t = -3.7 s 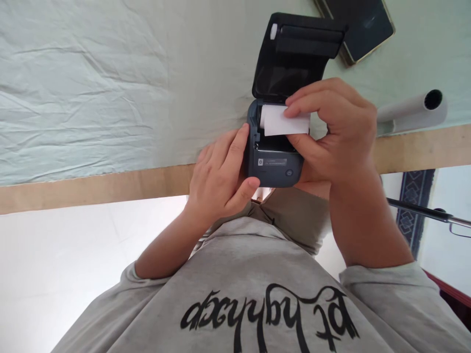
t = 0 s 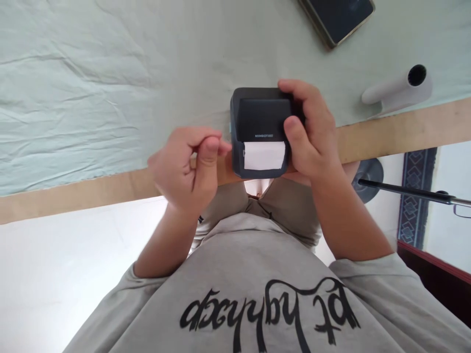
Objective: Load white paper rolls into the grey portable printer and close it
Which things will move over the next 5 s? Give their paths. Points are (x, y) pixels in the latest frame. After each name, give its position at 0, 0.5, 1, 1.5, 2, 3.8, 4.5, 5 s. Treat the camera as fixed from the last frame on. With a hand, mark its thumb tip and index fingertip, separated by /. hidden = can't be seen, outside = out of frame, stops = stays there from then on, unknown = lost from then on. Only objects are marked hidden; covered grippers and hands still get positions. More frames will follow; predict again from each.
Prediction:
white paper roll with narrow core: (263, 155) (263, 155) (263, 155) (263, 155) (263, 155) (368, 101) (341, 96) (341, 96)
white paper roll with wide core: (397, 89) (397, 89) (397, 89) (397, 89) (397, 89) (397, 89) (397, 89) (383, 83)
left hand: (213, 153)/(223, 126) (270, 188)/(237, 116) (264, 181)/(235, 118) (263, 178)/(235, 118) (252, 166)/(236, 121) (233, 178)/(236, 118) (234, 174)/(240, 118) (234, 171)/(238, 118)
right hand: (288, 123)/(274, 89) (295, 118)/(284, 92) (292, 117)/(288, 91) (292, 114)/(288, 89) (281, 138)/(296, 102) (319, 103)/(338, 99) (376, 99)/(455, 46) (366, 101)/(387, 63)

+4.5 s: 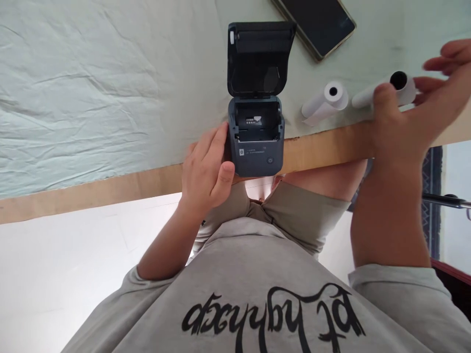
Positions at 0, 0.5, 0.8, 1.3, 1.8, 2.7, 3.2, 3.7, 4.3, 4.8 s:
grey portable printer: (256, 130) (255, 129) (256, 129) (257, 130) (253, 132) (254, 128) (256, 129) (260, 133) (257, 143) (256, 151)
white paper roll with wide core: (383, 92) (370, 87) (370, 85) (410, 72) (255, 113) (258, 134) (259, 137) (262, 150) stops
left hand: (230, 170)/(236, 122) (229, 167)/(235, 122) (230, 166)/(236, 122) (232, 168)/(235, 123) (230, 167)/(234, 123) (228, 164)/(236, 123) outside/(209, 3) (271, 35)/(272, 62) (295, 91)/(277, 104) (295, 100)/(273, 109)
right hand: (365, 102)/(430, 53) (357, 104)/(371, 70) (347, 110)/(392, 55) (398, 90)/(402, 51) (261, 122)/(255, 115) (258, 174)/(251, 158) (260, 183)/(254, 160) (264, 181)/(255, 159) (303, 173)/(314, 185) (286, 158)/(300, 160)

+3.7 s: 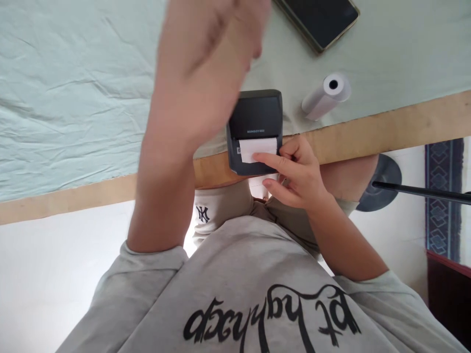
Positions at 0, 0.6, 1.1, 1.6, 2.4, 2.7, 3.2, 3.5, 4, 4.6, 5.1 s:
grey portable printer: (255, 131) (254, 142) (253, 150) (256, 153) (252, 131) stops
left hand: (258, 32)/(264, 60) (290, 88)/(274, 101) (292, 97)/(270, 107) (290, 86)/(271, 110) (216, 120)/(227, 118) (216, 133)/(225, 127) (254, 177)/(234, 122) (254, 174)/(235, 124) (254, 176)/(230, 123) (255, 176)/(234, 125) (217, 154)/(212, 131)
right hand: (261, 180)/(251, 159) (297, 171)/(311, 183) (282, 156)/(296, 158) (286, 150)/(298, 152) (291, 139)/(287, 155) (288, 143)/(293, 159) (276, 137)/(282, 138) (276, 138)/(285, 141) (278, 135)/(278, 130) (281, 140)/(265, 122) (272, 135)/(284, 97)

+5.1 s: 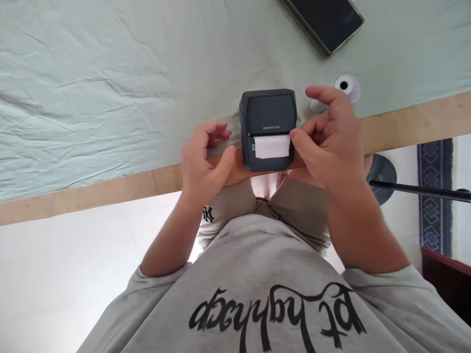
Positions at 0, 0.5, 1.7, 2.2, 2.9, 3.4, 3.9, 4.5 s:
white paper roll with narrow core: (340, 91) (340, 91) (340, 91) (340, 91) (340, 91) (320, 99) (328, 90) (275, 99)
white paper roll with wide core: (272, 146) (272, 146) (273, 122) (423, 90) (386, 70) stops
left hand: (235, 149)/(230, 127) (203, 139)/(218, 173) (204, 141)/(201, 119) (229, 140)/(202, 169) (235, 149)/(213, 171) stops
right hand: (287, 131)/(300, 95) (309, 90)/(311, 52) (285, 122)/(279, 104) (392, 88)/(406, 89) (316, 99)/(340, 60) (310, 112)/(319, 75) (323, 106)/(344, 71) (276, 110)/(273, 103)

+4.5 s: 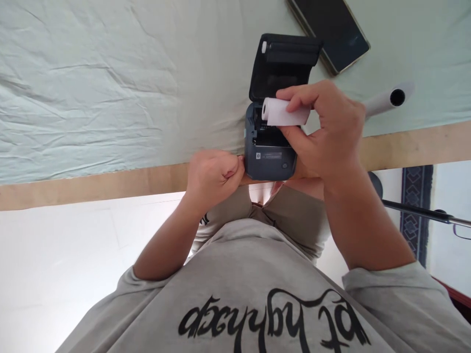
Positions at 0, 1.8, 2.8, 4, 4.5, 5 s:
white paper roll with narrow core: (285, 112) (275, 145) (276, 156) stops
left hand: (241, 158)/(217, 178) (267, 160)/(250, 113) (270, 158)/(265, 130) (270, 163)/(266, 130) (272, 164)/(266, 131) (272, 172)/(256, 122)
right hand: (284, 122)/(282, 116) (305, 117)/(326, 53) (285, 132)/(286, 113) (299, 130)/(294, 127) (293, 132)/(298, 134) (293, 134)/(300, 128)

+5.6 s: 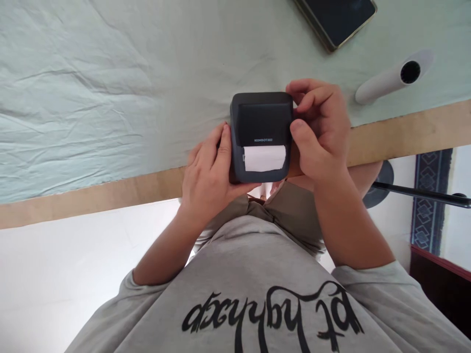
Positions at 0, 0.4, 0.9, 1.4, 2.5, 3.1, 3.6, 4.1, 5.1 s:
white paper roll with narrow core: (264, 158) (264, 158) (264, 158) (264, 158) (267, 135) (301, 113) (326, 97) stops
white paper roll with wide core: (394, 78) (394, 78) (394, 78) (394, 78) (394, 78) (394, 78) (394, 78) (395, 81) (424, 71)
right hand: (293, 126)/(293, 116) (293, 126)/(292, 100) (279, 133)/(289, 99) (278, 144)/(297, 111) (280, 136)/(262, 118) unknown

